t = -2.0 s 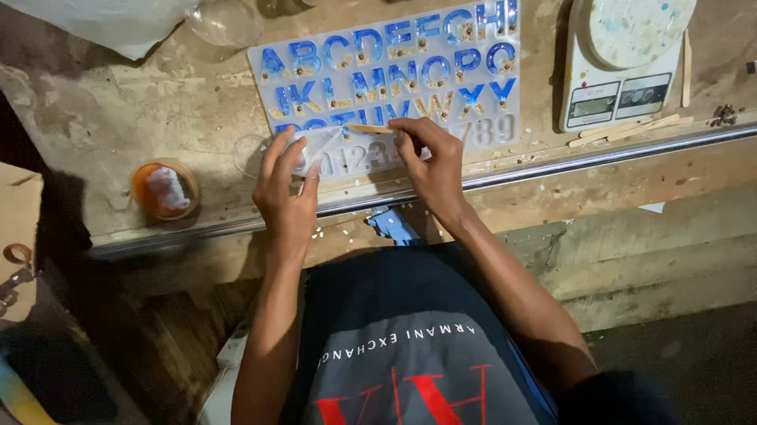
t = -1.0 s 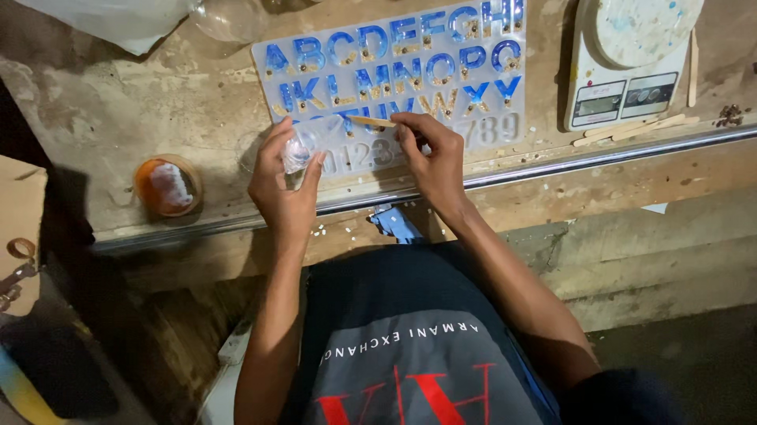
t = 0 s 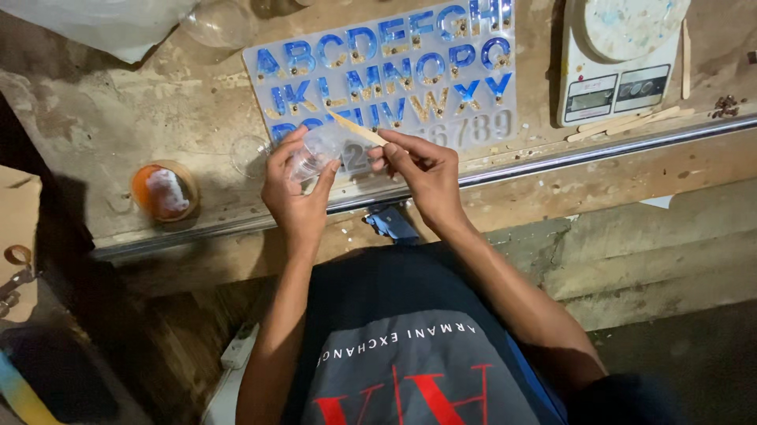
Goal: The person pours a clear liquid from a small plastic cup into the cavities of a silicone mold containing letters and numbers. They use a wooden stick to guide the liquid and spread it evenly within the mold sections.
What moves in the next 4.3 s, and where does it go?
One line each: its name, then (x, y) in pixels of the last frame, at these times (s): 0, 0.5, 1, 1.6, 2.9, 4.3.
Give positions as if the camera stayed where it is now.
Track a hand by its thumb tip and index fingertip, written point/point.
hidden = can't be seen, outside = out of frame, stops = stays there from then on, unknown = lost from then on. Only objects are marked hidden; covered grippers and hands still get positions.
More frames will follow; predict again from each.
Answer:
small clear plastic cup: (316, 157) (321, 156) (324, 149) (330, 147) stops
wooden craft stick: (358, 129) (389, 127) stops
left hand: (341, 159)/(302, 144) (345, 159)/(309, 143) (337, 158)/(318, 138) (336, 158)/(323, 137) stops
right hand: (388, 149)/(381, 129) (421, 141)/(414, 124) (404, 134)/(393, 125) stops

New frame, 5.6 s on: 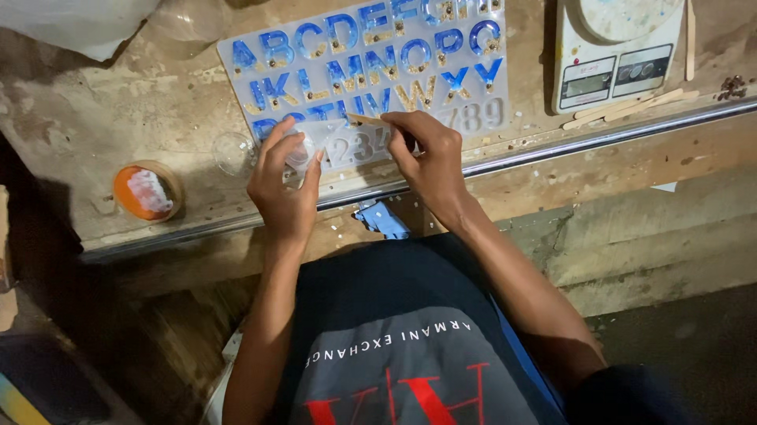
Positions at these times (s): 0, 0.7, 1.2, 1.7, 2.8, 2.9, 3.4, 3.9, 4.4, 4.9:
small clear plastic cup: (313, 142) (312, 151) (312, 152) (319, 160) (376, 167) (376, 169) (380, 171) (385, 169) (359, 165) (332, 140)
wooden craft stick: (373, 120) (367, 139) (375, 139) hidden (419, 162) (421, 154) (440, 151) (449, 144) (451, 120) (440, 104)
left hand: (316, 149)/(301, 135) (322, 152)/(305, 140) (330, 153)/(305, 142) (345, 167)/(308, 144) (405, 175)/(373, 145) (406, 175)/(373, 142) (407, 179)/(373, 147) (402, 183)/(376, 145) (378, 161)/(353, 140) (343, 144)/(315, 129)
right hand: (396, 125)/(382, 117) (385, 143)/(372, 133) (400, 154)/(392, 137) (427, 158)/(419, 146) (452, 146)/(441, 144) (453, 142)/(442, 138) (473, 138)/(464, 133) (481, 127)/(470, 124) (484, 112)/(473, 109) (476, 100)/(463, 96)

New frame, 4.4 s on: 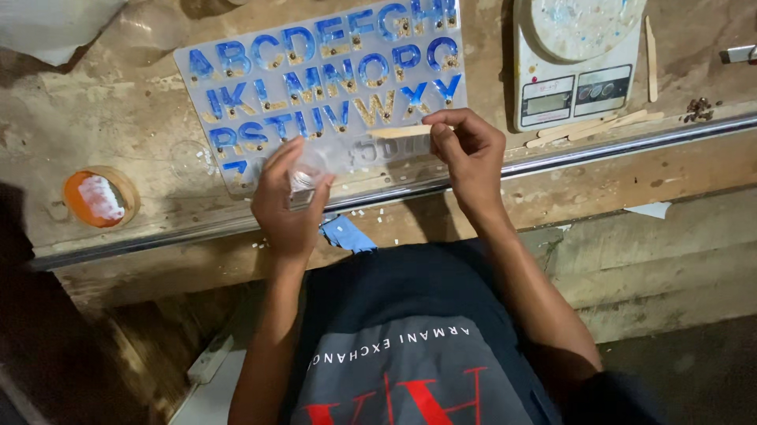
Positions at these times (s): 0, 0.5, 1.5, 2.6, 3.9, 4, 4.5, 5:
small clear plastic cup: (307, 175) (280, 148) (294, 143) (301, 140) stops
wooden craft stick: (402, 131) (391, 115) (386, 114) stops
left hand: (330, 172)/(299, 148) (293, 153)/(259, 135) (307, 154)/(293, 135) (307, 152)/(293, 135) stops
right hand: (435, 124)/(424, 121) (426, 112)/(414, 107) (420, 112)/(407, 107) (416, 114)/(400, 109) stops

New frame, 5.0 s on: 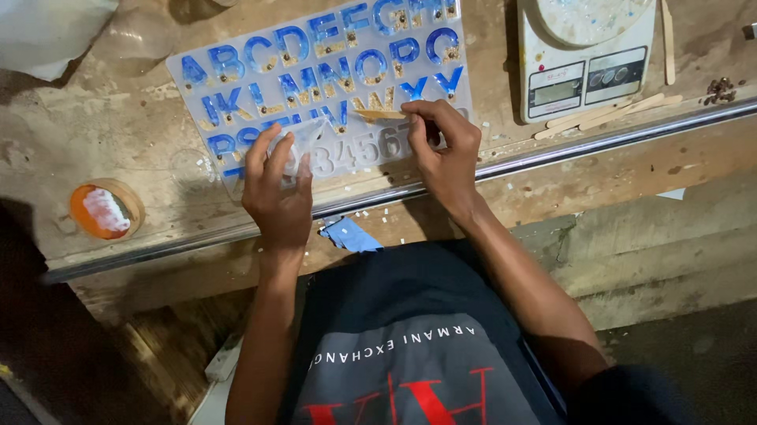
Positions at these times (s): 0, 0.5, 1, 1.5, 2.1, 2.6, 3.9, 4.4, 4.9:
small clear plastic cup: (299, 143) (301, 142) (307, 148) (305, 143) (301, 146) (298, 158) (314, 164) (359, 129) (381, 118)
wooden craft stick: (383, 114) (384, 113) (384, 114) (384, 114) (350, 135) (349, 129) (431, 129) (465, 87) (453, 97)
left hand: (303, 152)/(293, 137) (306, 151)/(293, 134) (311, 157)/(301, 142) (310, 155)/(294, 139) (309, 157)/(290, 142) (307, 164)/(285, 149) (333, 167)/(301, 148) (368, 141)/(360, 114) (376, 131)/(375, 105)
right hand: (416, 112)/(401, 108) (417, 110)/(402, 106) (418, 111)/(403, 107) (418, 110)/(403, 106) (370, 140)/(358, 131) (380, 146)/(361, 137) (461, 131)/(452, 118) (501, 100)/(491, 88) (486, 104)/(474, 93)

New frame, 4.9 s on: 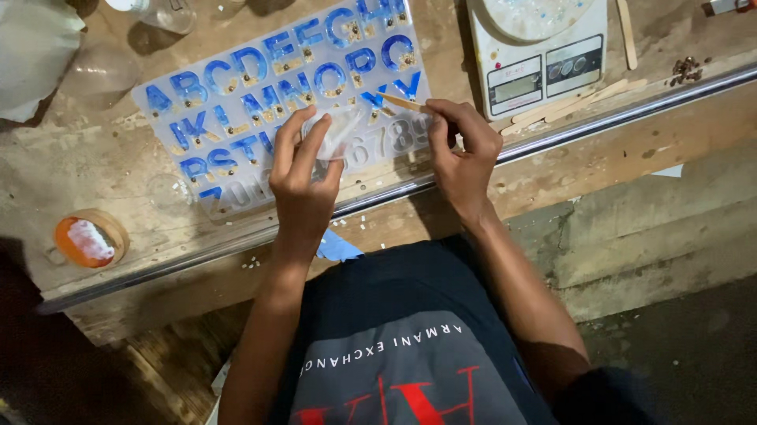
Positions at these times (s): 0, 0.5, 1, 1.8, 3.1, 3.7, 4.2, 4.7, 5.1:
small clear plastic cup: (339, 130) (345, 129) (344, 125) (354, 133) (350, 128) (335, 133) (335, 138) (370, 118) (377, 115)
wooden craft stick: (406, 104) (404, 107) (404, 104) (411, 103) (409, 106) (390, 123) (442, 140) (443, 94) (440, 94)
left hand: (337, 143)/(330, 119) (337, 140)/(334, 116) (339, 139)/(334, 116) (350, 144)/(344, 121) (349, 143)/(340, 113) (355, 146)/(329, 113) (353, 151)/(325, 118) (374, 133)/(364, 101) (372, 129)/(368, 96)
right hand: (439, 109)/(426, 99) (435, 111)/(420, 102) (439, 110)/(422, 99) (442, 106)/(425, 97) (444, 95)/(430, 93) (435, 133)/(416, 132) (482, 144)/(464, 145) (472, 107)/(462, 94) (474, 105)/(462, 92)

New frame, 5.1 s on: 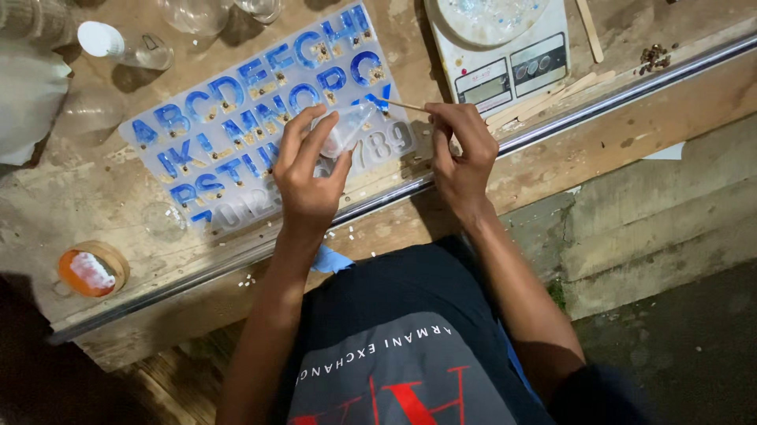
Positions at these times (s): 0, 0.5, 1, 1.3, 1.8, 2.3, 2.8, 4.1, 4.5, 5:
small clear plastic cup: (348, 130) (352, 133) (349, 128) (346, 125) (340, 121) (338, 121) (332, 125) (335, 122) (329, 129) (312, 169)
wooden craft stick: (406, 105) (397, 117) (404, 109) (404, 109) (402, 109) (397, 106) (395, 106) (403, 106) (385, 111) (359, 146)
left hand: (346, 144)/(336, 114) (348, 144)/(341, 116) (343, 142)/(335, 112) (344, 138)/(335, 113) (341, 134)/(329, 109) (340, 133)/(327, 108) (336, 136)/(322, 112) (346, 135)/(319, 109) (356, 137)/(319, 115) (345, 174)/(296, 146)
right hand: (441, 113)/(426, 102) (418, 122)/(407, 116) (433, 116)/(420, 107) (433, 119)/(420, 108) (429, 119)/(418, 107) (420, 116)/(409, 106) (419, 114)/(409, 104) (439, 107)/(424, 99) (419, 126)/(411, 115) (406, 167)/(395, 160)

